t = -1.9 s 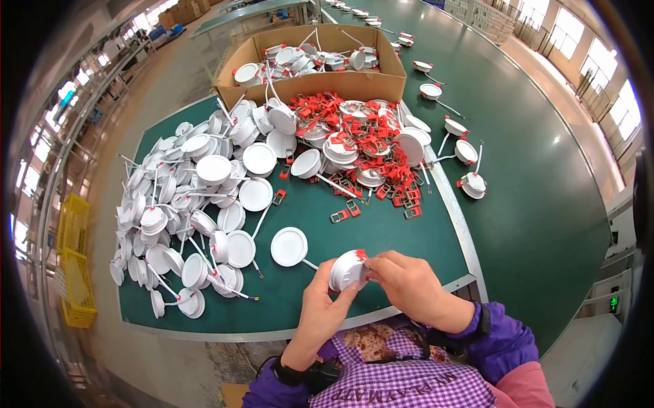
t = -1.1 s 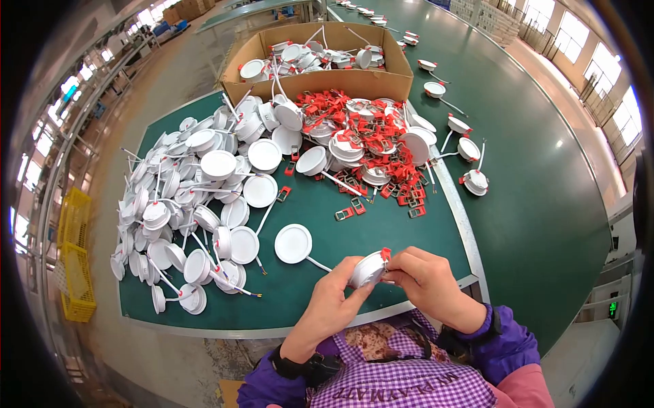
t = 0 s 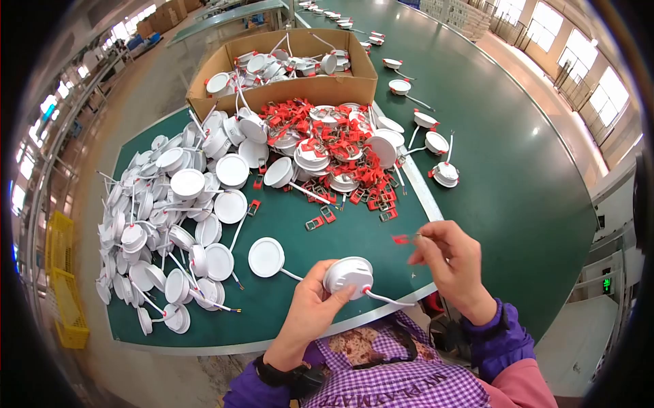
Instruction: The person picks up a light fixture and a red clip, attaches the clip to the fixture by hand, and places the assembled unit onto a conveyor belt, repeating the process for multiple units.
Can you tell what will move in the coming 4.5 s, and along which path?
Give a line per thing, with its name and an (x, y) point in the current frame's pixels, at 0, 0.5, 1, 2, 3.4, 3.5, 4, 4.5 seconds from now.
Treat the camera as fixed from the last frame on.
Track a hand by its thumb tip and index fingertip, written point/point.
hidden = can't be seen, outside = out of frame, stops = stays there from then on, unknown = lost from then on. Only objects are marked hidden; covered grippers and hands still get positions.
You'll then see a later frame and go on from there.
white round light fixture: (349, 277) (339, 279) (324, 285) (463, 183) stops
white round light fixture: (266, 257) (266, 257) (266, 257) (266, 254) (307, 275) (310, 276) (316, 291) (305, 293)
red spring clip: (403, 240) (356, 266) (337, 268) (474, 179) stops
red spring clip: (315, 223) (315, 223) (315, 223) (315, 223) (320, 259) (324, 260) (332, 271) (319, 273)
left hand: (355, 288)/(351, 268) (347, 284)/(339, 267) (346, 292)/(341, 273) (268, 282)/(276, 247) (314, 283)/(305, 268) (315, 283)/(307, 267) (325, 302)/(318, 282) (313, 297)/(307, 279)
right hand: (420, 242)/(420, 237) (369, 280)/(366, 269) (367, 281)/(364, 272) (383, 224)/(376, 210) (335, 275)/(329, 265) (340, 278)/(333, 268) (339, 288)/(337, 267) (326, 286)/(321, 258)

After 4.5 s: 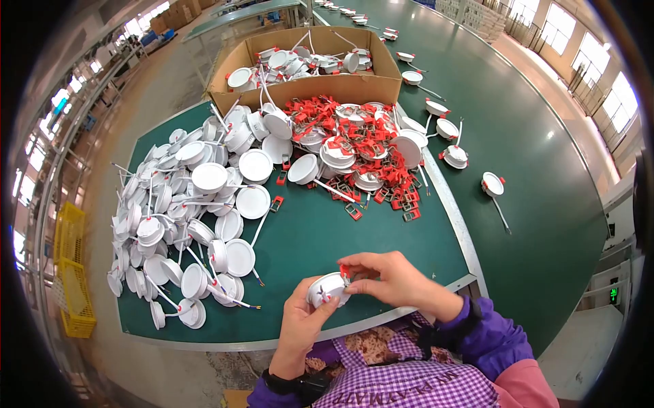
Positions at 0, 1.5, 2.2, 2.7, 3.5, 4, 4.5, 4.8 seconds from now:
white round light fixture: (329, 291) (343, 295) (350, 294) (390, 292) (484, 186) stops
white round light fixture: (304, 169) (304, 169) (304, 169) (304, 169) (308, 166) (305, 209) (346, 269) (358, 273)
red spring clip: (354, 212) (358, 277) (361, 274) (394, 276) hidden hidden hidden hidden
red spring clip: hidden hidden hidden hidden hidden hidden (395, 252) (376, 259)
left hand: (337, 295)/(331, 277) (348, 293)/(339, 278) (362, 293)/(353, 279) (393, 301)/(388, 285) (305, 179)/(307, 157) (306, 224)/(300, 204) (347, 277)/(339, 259) (362, 282)/(352, 265)
right hand: (351, 284)/(346, 256) (372, 277)/(369, 269) (379, 296)/(368, 283) (397, 293)/(393, 269) (410, 216)/(417, 199) (387, 245)/(383, 231) (396, 244)/(394, 240) (388, 273)/(387, 262)

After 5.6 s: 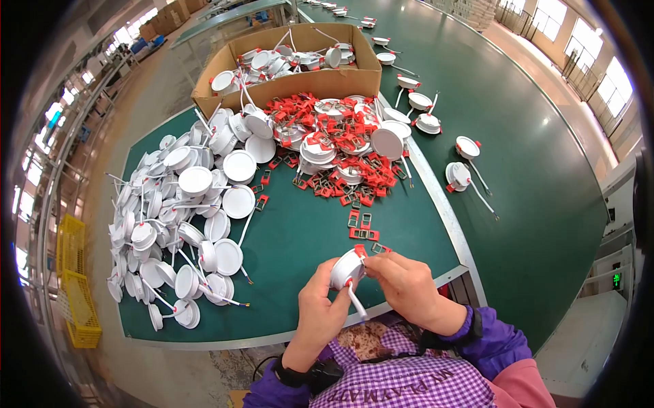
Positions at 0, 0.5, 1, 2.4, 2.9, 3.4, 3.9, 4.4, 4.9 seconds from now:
white round light fixture: (347, 270) (364, 298) (344, 290) (338, 287) (345, 289) (356, 286) (387, 261) (448, 194) (488, 140)
red spring clip: (360, 251) (377, 276) (364, 273) hidden hidden hidden hidden hidden hidden
red spring clip: (381, 249) (381, 249) (383, 249) (351, 275) (357, 273) (372, 269) (408, 241) hidden hidden
left hand: (353, 282)/(345, 260) (369, 308)/(363, 286) (354, 301)/(344, 282) (350, 293)/(341, 276) (354, 297)/(347, 279) (366, 296)/(363, 277) (397, 269)/(391, 247) (306, 172)/(292, 153) (302, 170)/(297, 163)
right hand: (372, 273)/(369, 261) (382, 294)/(378, 270) (382, 264)/(381, 244) (366, 290)/(363, 280) (370, 286)/(367, 276) (382, 283)/(381, 261) (408, 258)/(404, 235) (485, 160)/(487, 143) (393, 102)/(392, 99)

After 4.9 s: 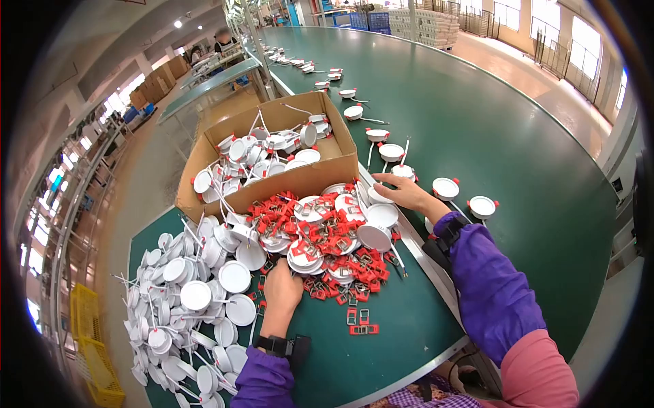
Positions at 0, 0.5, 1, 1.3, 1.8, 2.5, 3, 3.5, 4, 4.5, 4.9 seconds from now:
white round light fixture: hidden hidden (378, 338) (378, 338) (378, 338) (378, 338) (378, 338) (376, 336) (359, 350) (383, 352) (394, 355)
white round light fixture: (381, 215) (374, 244) (363, 312) stops
heap of red clips and white fixtures: (325, 234) (324, 260) (318, 297) (313, 303) (319, 306) stops
left hand: (294, 273)/(288, 266) (289, 292)/(290, 287) (269, 325)/(269, 315) (260, 347)/(244, 327) (376, 392)/(365, 370) (376, 390)/(369, 369) (386, 362)/(365, 346) (380, 338)/(374, 339) (339, 362)/(337, 351) (346, 362)/(359, 354) (370, 378)/(371, 356)
right hand: (374, 187)/(374, 177) (344, 222)/(339, 206) (319, 271)/(319, 243) (323, 283)/(324, 256) (311, 228)/(311, 207) (355, 233)/(353, 226) (378, 268)/(374, 266) (416, 316)/(413, 308) (403, 317)/(403, 311) (407, 319)/(412, 311) (411, 317)/(414, 309)

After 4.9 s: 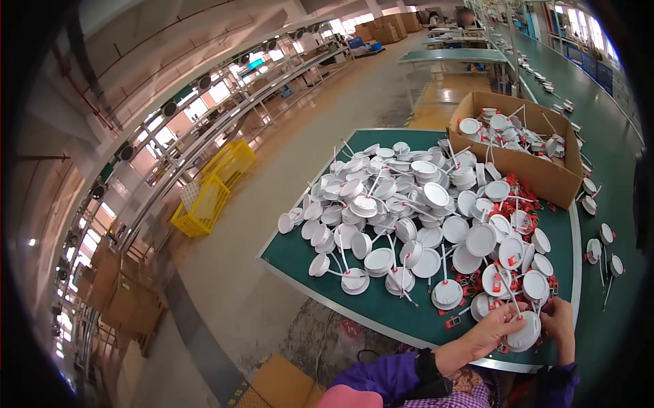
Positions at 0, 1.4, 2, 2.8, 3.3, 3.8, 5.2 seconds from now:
white round light fixture: (522, 330) (525, 317) (524, 315) (513, 324) (503, 330) (503, 322) (535, 317)
red spring clip: hidden (550, 313) (545, 314) (534, 319) (521, 326) hidden hidden
left hand: (524, 318)/(528, 308) (537, 324)/(533, 308) (533, 321)/(530, 306) (517, 334)/(517, 313) (509, 335)/(504, 317) (501, 321)/(502, 303) (529, 327)/(531, 313)
right hand: (543, 315)/(549, 311) (546, 329)/(553, 320) (540, 333)/(546, 322) (527, 335)/(539, 316) (525, 338)/(529, 321) (548, 314)/(549, 304) (548, 329)/(551, 321)

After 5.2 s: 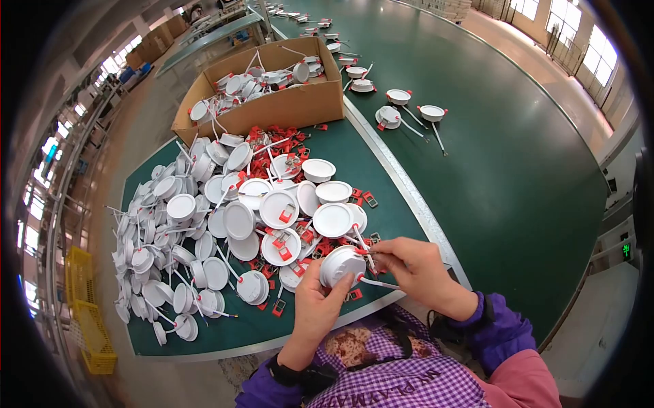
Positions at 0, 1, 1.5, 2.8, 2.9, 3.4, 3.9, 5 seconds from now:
white round light fixture: (342, 267) (361, 276) (402, 218) (455, 159) stops
white round light fixture: (332, 219) (332, 219) (332, 219) (327, 247) (329, 252) (338, 261) (341, 271) (336, 298)
red spring clip: (362, 252) (381, 258) (415, 195) (469, 156) stops
red spring clip: hidden hidden hidden hidden (370, 203) (350, 242) (355, 251) hidden
left hand: (350, 275)/(343, 258) (366, 291)/(361, 271) (372, 264)/(360, 229) (324, 261)/(319, 237) (329, 265)/(321, 242) (345, 268)/(338, 259) (346, 283)/(340, 263) (333, 304)/(327, 285)
right hand: (377, 263)/(375, 254) (385, 279)/(374, 247) (422, 209)/(416, 199) (379, 212)/(383, 206) (379, 211)/(383, 206) (362, 261)/(359, 249) (366, 264)/(364, 245) (370, 198)/(359, 191)

